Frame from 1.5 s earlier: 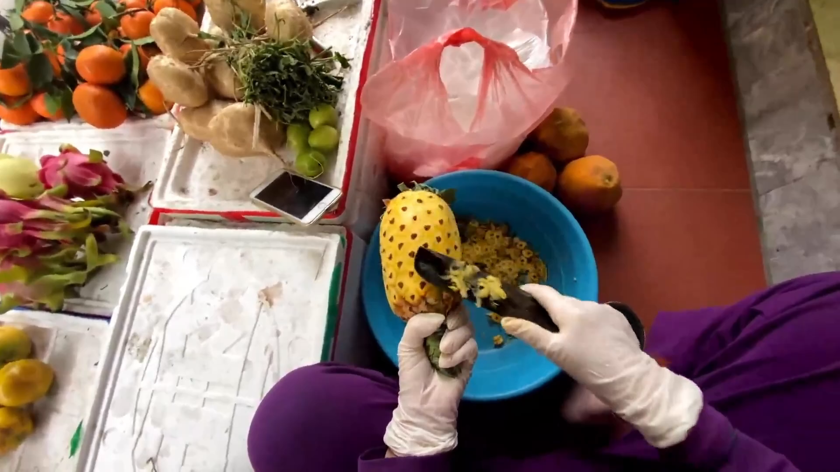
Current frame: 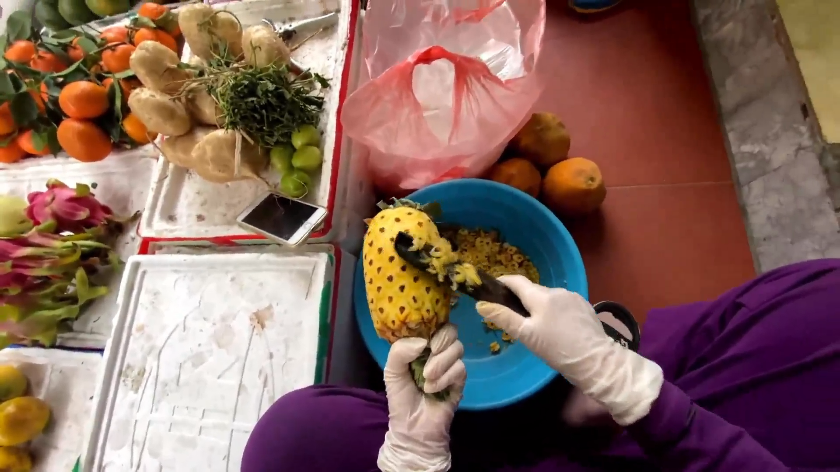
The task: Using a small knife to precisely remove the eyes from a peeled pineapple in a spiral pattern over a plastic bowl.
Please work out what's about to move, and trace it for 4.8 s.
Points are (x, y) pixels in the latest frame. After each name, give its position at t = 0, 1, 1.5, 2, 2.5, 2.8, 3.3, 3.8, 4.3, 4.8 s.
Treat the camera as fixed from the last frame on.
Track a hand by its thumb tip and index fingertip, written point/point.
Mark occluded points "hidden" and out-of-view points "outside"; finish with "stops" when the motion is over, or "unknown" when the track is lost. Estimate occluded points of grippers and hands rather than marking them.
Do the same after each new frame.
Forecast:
peeled yellow pineapple: (406, 274) (417, 275) (433, 283) (411, 273) (414, 273) (401, 277) (409, 280) (399, 276) (378, 277) (390, 279)
dark-bladed peeling knife: (470, 279) (499, 281) (476, 233) (499, 339) (526, 237) (499, 306) (444, 268) (490, 340) (458, 323) (443, 287)
left hand: (422, 344)/(427, 346) (423, 350)/(428, 357) (434, 362)/(443, 365) (423, 342)/(433, 325) (429, 340)/(437, 341) (407, 338)/(416, 343) (420, 345)/(429, 347) (400, 345)/(441, 290) (387, 347)/(429, 282) (399, 349)/(409, 358)
right hand: (484, 315)/(505, 283) (525, 319)/(534, 288) (491, 254)/(488, 261) (520, 378)/(529, 320) (538, 268)/(529, 266) (518, 342)/(515, 328) (464, 304)/(476, 283) (510, 377)/(517, 332) (480, 358)/(494, 313) (463, 322)/(477, 291)

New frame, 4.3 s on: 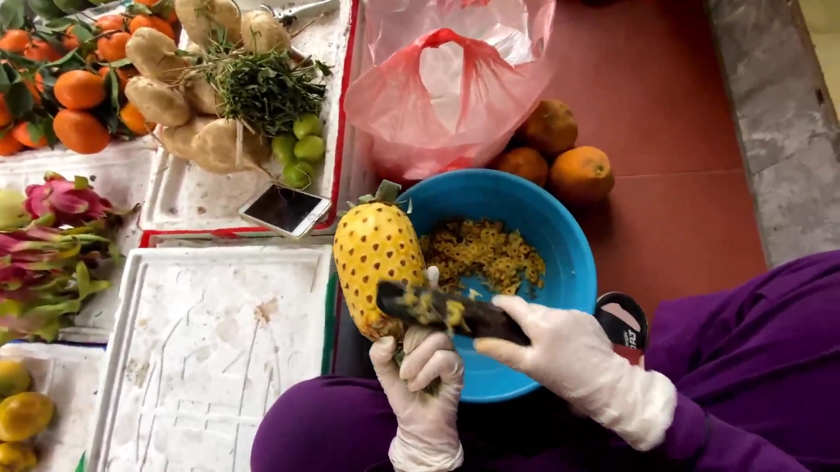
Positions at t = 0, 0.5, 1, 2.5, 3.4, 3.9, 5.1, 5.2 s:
peeled yellow pineapple: (381, 269) (392, 271) (409, 272) (427, 288) (419, 281) (412, 287) (418, 272) (417, 275)
dark-bladed peeling knife: (462, 315) (446, 278) (461, 227) (482, 260) (526, 323) (536, 306) (483, 316) (464, 298)
left hand: (390, 341)/(432, 274) (403, 342)/(413, 351) (411, 355)/(424, 363) (424, 372)/(482, 304) (418, 364)/(470, 302) (411, 375)/(473, 299) (450, 345)/(404, 307) (447, 337)/(408, 304)
right hand: (485, 350)/(499, 304) (467, 314)/(481, 282) (474, 245)/(473, 262) (505, 297)/(508, 272) (556, 340)/(528, 365) (567, 300)/(524, 363) (509, 349)/(519, 298) (484, 330)/(498, 286)

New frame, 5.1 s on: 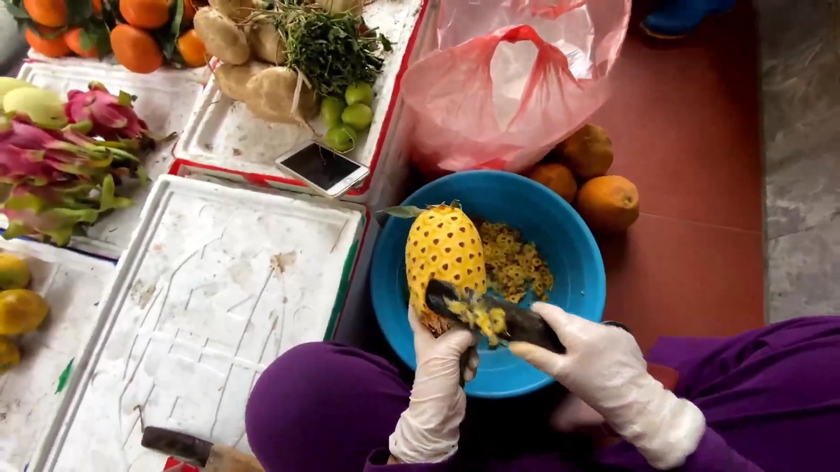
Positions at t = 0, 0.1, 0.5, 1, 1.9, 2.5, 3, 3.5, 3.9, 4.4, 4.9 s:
peeled yellow pineapple: (445, 264) (446, 265) (444, 271) (437, 273) (457, 276) (463, 274) (485, 284) (471, 278) (484, 286) (461, 278) (459, 282)
dark-bladed peeling knife: (501, 319) (487, 297) (513, 304) (493, 308) (502, 276) (527, 275) (533, 221) (534, 284) (576, 228) (530, 354) (520, 304)
left hand: (465, 340)/(422, 295) (466, 331)/(428, 292) (461, 334)/(437, 300) (456, 334)/(431, 304) (470, 343)/(453, 308) (473, 348)/(452, 305) (479, 367)/(460, 303) (472, 355)/(477, 330) (480, 366)/(478, 322) (476, 343)/(430, 296) (472, 347)/(428, 296)
right hand: (522, 355)/(539, 309) (502, 331)/(522, 293) (538, 343)/(541, 328) (506, 342)/(526, 312) (517, 310)/(530, 302) (544, 306)/(551, 301) (550, 228)/(541, 269) (552, 318)/(559, 307) (601, 242)/(555, 273) (550, 389)/(565, 345) (541, 343)/(543, 320)

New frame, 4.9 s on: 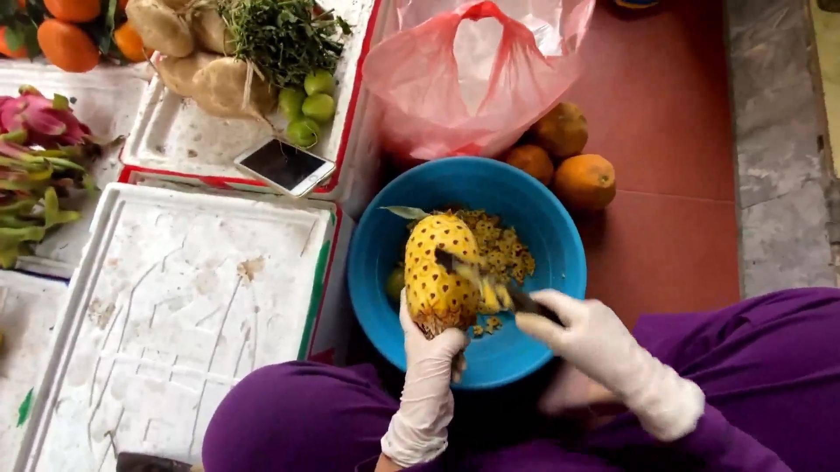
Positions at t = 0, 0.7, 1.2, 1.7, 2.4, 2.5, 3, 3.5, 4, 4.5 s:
peeled yellow pineapple: (441, 273) (446, 275) (450, 278) (444, 269) (444, 269) (445, 271) (446, 269) (456, 275) (450, 273) (460, 277)
dark-bladed peeling knife: (504, 291) (502, 278) (487, 279) (513, 336) (508, 322) (493, 308) (489, 289) (494, 237) (510, 276) (499, 233)
left hand: (458, 340)/(410, 289) (461, 342)/(412, 287) (462, 345)/(405, 287) (472, 328)/(402, 285) (473, 326)/(406, 280) (468, 328)/(403, 284) (463, 336)/(403, 280) (465, 347)/(409, 281) (464, 348)/(404, 282) (469, 352)/(412, 277)
right hand: (528, 330)/(528, 306) (523, 312)/(526, 299) (500, 312)/(522, 292) (532, 372)/(549, 329) (522, 357)/(538, 320) (507, 340)/(531, 306) (505, 319)/(529, 300) (506, 263)/(521, 259) (527, 309)/(544, 288) (515, 266)/(525, 264)

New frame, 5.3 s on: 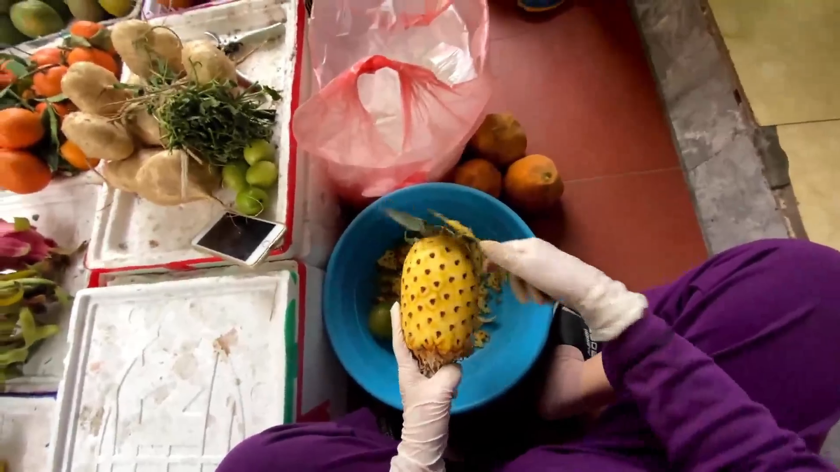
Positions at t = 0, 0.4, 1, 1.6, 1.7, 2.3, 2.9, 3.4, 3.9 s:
peeled yellow pineapple: (440, 300) (426, 291) (417, 293) (420, 294) (424, 296) (425, 296) (435, 299) (433, 302) (443, 313)
dark-bladed peeling knife: (475, 244) (504, 338) (482, 329) (469, 299) (457, 287) (473, 282) (460, 255) (445, 252) (495, 250)
left hand: (452, 378)/(394, 307) (444, 357)/(400, 313) (441, 357)/(386, 320) (444, 358)/(389, 314) (446, 360)/(390, 315) (448, 367)/(388, 314) (455, 378)/(394, 310) (447, 370)/(396, 310) (451, 380)/(412, 325)
right hand: (489, 243)/(489, 278) (535, 371)/(541, 320) (505, 361)/(519, 313) (489, 328)/(510, 296) (481, 318)/(500, 291) (494, 313)/(513, 286) (498, 291)/(494, 281) (457, 255)/(480, 288) (504, 240)/(492, 286)

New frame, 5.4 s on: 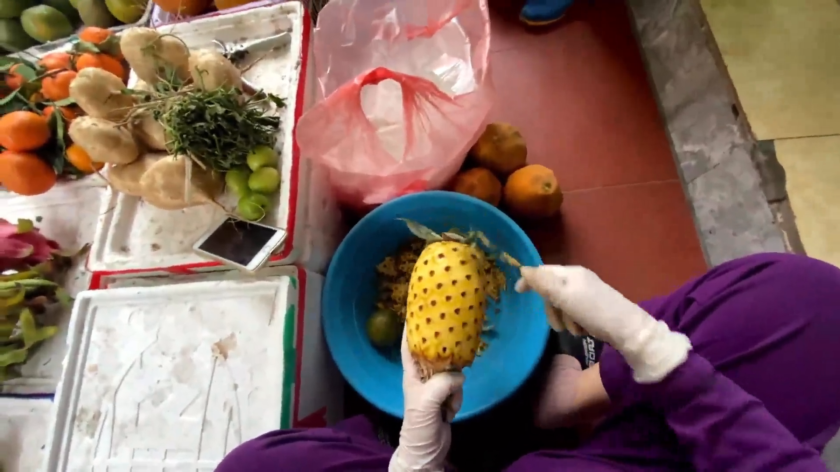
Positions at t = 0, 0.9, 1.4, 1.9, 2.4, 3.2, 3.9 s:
peeled yellow pineapple: (446, 304) (459, 306) (459, 324) (397, 308) (393, 304) (388, 306) (401, 310)
dark-bladed peeling knife: (512, 262) (515, 282) (463, 225) (482, 307) (469, 341) (439, 313) (452, 280)
left hand: (452, 383)/(416, 318) (461, 386)/(420, 310) (449, 427)/(415, 319) (414, 373)/(435, 357) (416, 363)/(416, 366) (418, 359)/(430, 352) (425, 378)/(431, 352)
right hand: (531, 268)/(522, 297) (532, 257)/(515, 307) (490, 263)/(467, 302) (512, 347)/(499, 314) (489, 372)/(515, 344) (459, 343)/(487, 325) (477, 293)/(486, 319)

